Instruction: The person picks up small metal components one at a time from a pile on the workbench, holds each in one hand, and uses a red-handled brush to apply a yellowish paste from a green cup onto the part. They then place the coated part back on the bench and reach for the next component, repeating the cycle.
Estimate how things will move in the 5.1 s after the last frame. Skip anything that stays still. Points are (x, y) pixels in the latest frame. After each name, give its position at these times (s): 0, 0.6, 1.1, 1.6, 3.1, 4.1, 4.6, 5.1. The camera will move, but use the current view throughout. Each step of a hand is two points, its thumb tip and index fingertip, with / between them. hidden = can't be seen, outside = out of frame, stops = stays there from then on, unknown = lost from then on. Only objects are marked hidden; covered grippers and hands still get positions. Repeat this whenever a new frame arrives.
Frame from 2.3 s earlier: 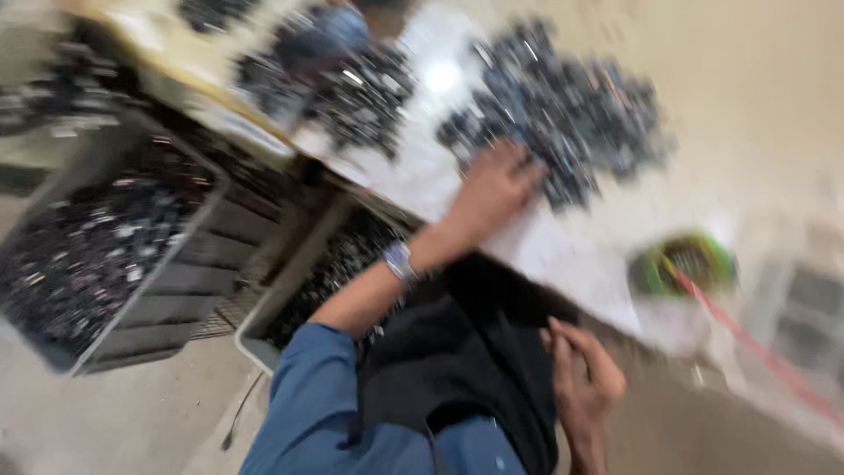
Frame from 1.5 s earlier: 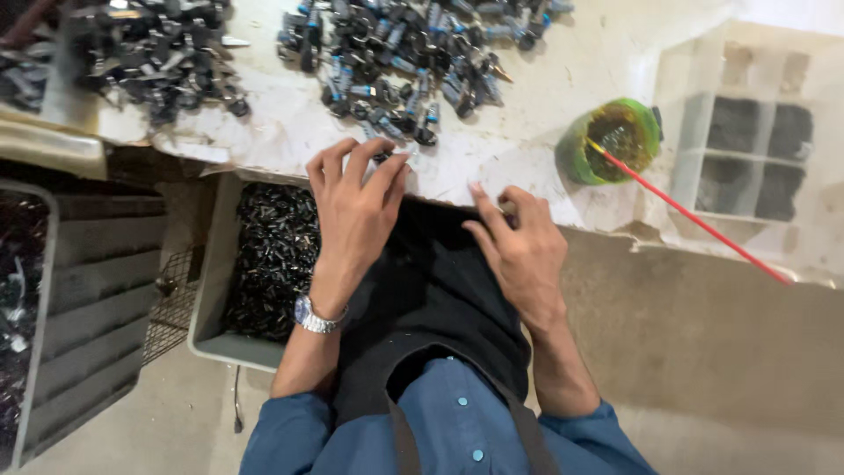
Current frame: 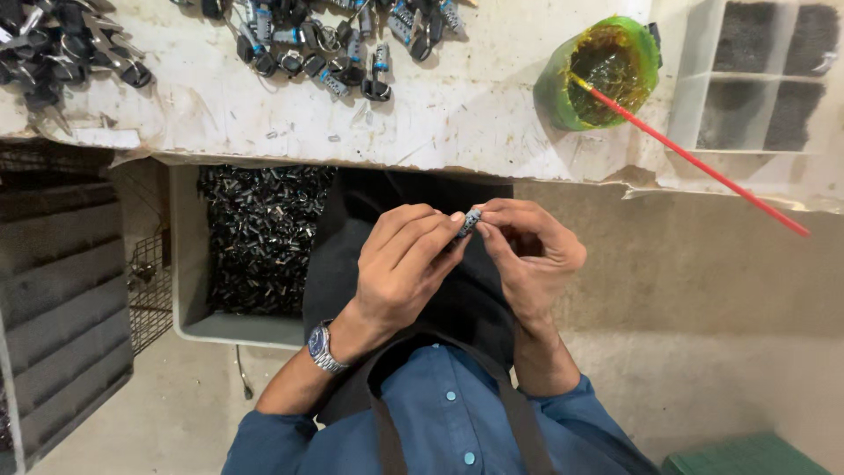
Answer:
red-handled brush: (690, 157) (693, 156) (615, 204) (695, 180) (673, 146) stops
lock cylinder with key: (467, 224) (441, 192) (459, 187) (415, 190) hidden hidden hidden hidden
lock cylinder with key: hidden hidden hidden hidden hidden hidden (319, 74) (453, 227)
left hand: (462, 233)/(458, 215) (439, 204)/(433, 178) (457, 202)/(445, 174) (409, 202)/(391, 176) (434, 212)/(425, 185) (314, 102)/(318, 59) (331, 100)/(323, 66) (455, 241)/(442, 215)
right hand: (482, 223)/(491, 215) (722, 184)/(715, 163) (693, 228)/(662, 221) (755, 221)/(708, 204) (481, 220)/(479, 208) (478, 224)/(478, 213) (477, 216)/(478, 204) (469, 223)/(480, 217)

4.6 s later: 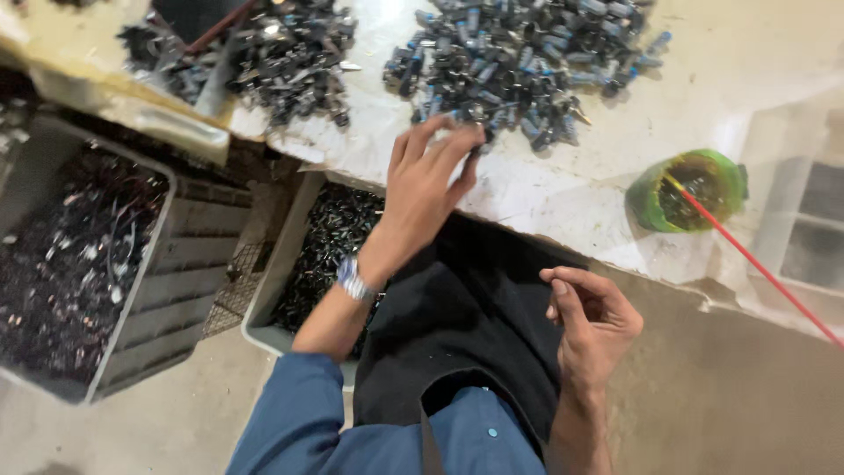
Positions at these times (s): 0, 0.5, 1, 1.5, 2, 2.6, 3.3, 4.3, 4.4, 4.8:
red-handled brush: (754, 261) (754, 261) (754, 261) (754, 261) (654, 316) (771, 298) (749, 274) stops
lock cylinder with key: (472, 142) (538, 280) (537, 279) (535, 271) (539, 253) (462, 235) hidden hidden hidden hidden
left hand: (472, 162)/(478, 138) (537, 291)/(535, 263) (534, 292)/(535, 263) (533, 288)/(537, 255) (535, 270)/(535, 236) (466, 248)/(463, 227) (476, 149)/(473, 120) (534, 283)/(536, 254) (535, 284)/(536, 257) (528, 276)/(531, 257)
right hand: (559, 280)/(562, 269) (551, 283)/(563, 279) (551, 283)/(562, 280) (729, 287)/(766, 281) (733, 349)/(701, 335) (803, 334)/(766, 320) (518, 236)/(547, 192) (559, 283)/(564, 274) (556, 281)/(561, 275) (550, 280)/(563, 279)

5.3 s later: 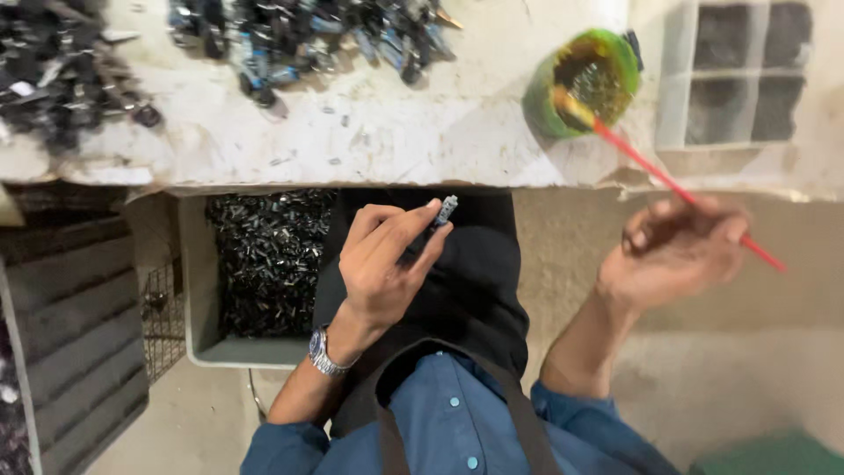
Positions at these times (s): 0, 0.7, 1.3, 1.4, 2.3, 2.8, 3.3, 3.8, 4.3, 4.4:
red-handled brush: (670, 182) (685, 185) (658, 146) (658, 146) (658, 146) (658, 146) (661, 163) (587, 220) (660, 150) (664, 153)
lock cylinder with key: (444, 212) (407, 211) hidden hidden hidden hidden hidden hidden hidden hidden
lock cylinder with key: hidden hidden (290, 87) (297, 93) (450, 220) (460, 220) (446, 216) (456, 197) (321, 204) hidden
left hand: (444, 225)/(433, 199) (404, 221)/(388, 200) (307, 93)/(292, 71) (303, 114)/(288, 92) (452, 237)/(446, 193) (455, 235)/(456, 204) (444, 229)/(436, 205) (455, 214)/(443, 188) (344, 217)/(325, 197) (342, 209)/(325, 186)
right hand: (750, 230)/(696, 211) (746, 239)/(704, 206) (439, 213)/(443, 174) (430, 208)/(431, 160) (468, 215)/(476, 209) (473, 220)/(484, 216) (701, 187)/(690, 162) (641, 241)/(627, 229) (683, 168)/(669, 156) (635, 158)/(626, 146)

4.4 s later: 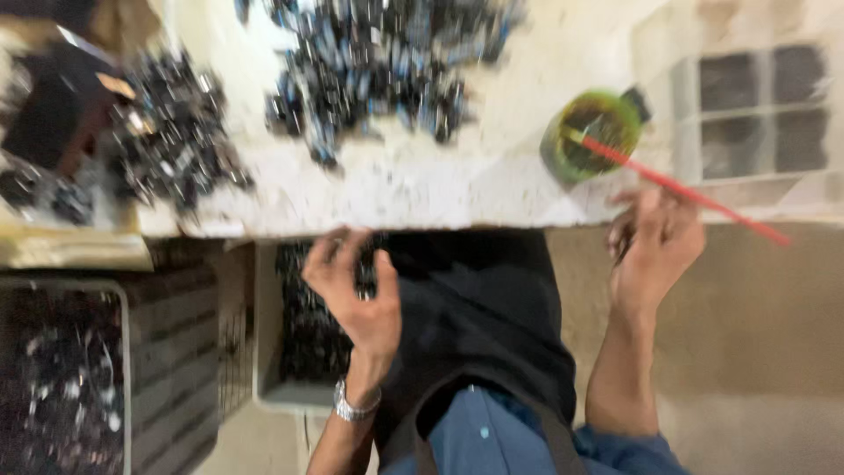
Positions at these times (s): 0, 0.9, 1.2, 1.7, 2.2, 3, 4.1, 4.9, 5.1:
lock cylinder with key: hidden hidden hidden hidden hidden (376, 232) (431, 244) (458, 256) (457, 254)
pinch of tiny springs: hidden hidden hidden hidden hidden (484, 216) (484, 193) stops
left hand: (386, 251)/(372, 232) (412, 156)/(407, 136) (501, 97)/(514, 47) (424, 173)/(431, 140) (422, 187)/(431, 160) (373, 241)/(381, 221) (431, 257)/(425, 230) (457, 270)/(447, 245) (455, 267)/(446, 242)
right hand: (655, 196)/(646, 186) (652, 284)/(645, 271) outside (772, 121)/(768, 110) (757, 58)/(741, 49) (491, 232)/(488, 217) (513, 210)/(508, 204) (481, 255)/(483, 246) (480, 260)/(485, 251)

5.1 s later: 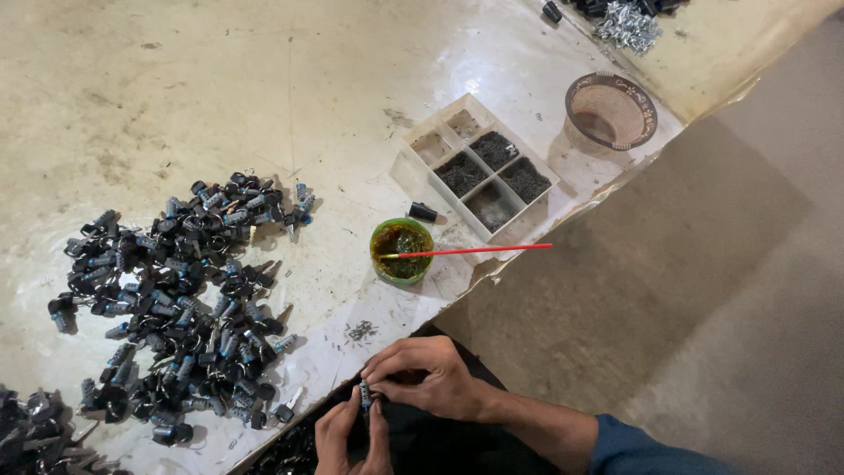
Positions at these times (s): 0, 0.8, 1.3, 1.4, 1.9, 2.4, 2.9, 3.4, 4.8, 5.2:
red-handled brush: (464, 251) (464, 251) (470, 308) (468, 311) (461, 318) (473, 259) (473, 259) (473, 259) (473, 259) (484, 268)
lock cylinder with key: (365, 396) (358, 393) (362, 376) (363, 376) (358, 377) hidden hidden hidden hidden hidden
lock cylinder with key: (287, 409) (287, 409) (287, 409) (287, 409) (287, 409) (287, 409) (287, 409) (279, 406) (399, 401) (405, 384)
left hand: (378, 407)/(356, 392) (368, 402)/(351, 384) (370, 387)/(345, 375) (376, 386)/(349, 376) (370, 385)/(343, 374) (293, 437)/(271, 421) (298, 410)/(272, 409) (290, 432)/(276, 399) (396, 414)/(390, 398) (408, 395)/(399, 371)
right hand: (379, 390)/(376, 380) (470, 273)/(469, 251) (497, 291)/(481, 297) (495, 295)/(479, 304) (495, 301)/(477, 309) (448, 291)/(448, 290) (384, 374)/(362, 348) (398, 363)/(395, 356) (410, 399)/(401, 383) (504, 266)/(490, 264)

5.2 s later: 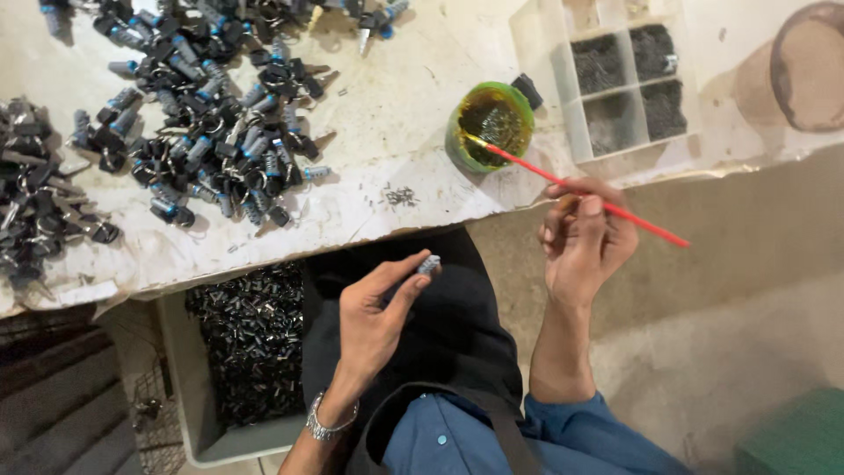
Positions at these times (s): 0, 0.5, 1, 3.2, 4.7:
red-handled brush: (576, 190) (529, 234) (581, 181) (529, 171) (529, 171)
lock cylinder with key: (426, 268) (397, 253) (279, 291) hidden hidden
left hand: (425, 280)/(424, 253) (411, 266)/(394, 241) (300, 301)/(280, 287) unknown
right hand: (602, 197)/(582, 188) (576, 238)/(555, 233) (607, 193)/(587, 184) (383, 230)/(371, 211) (424, 275)/(420, 272)

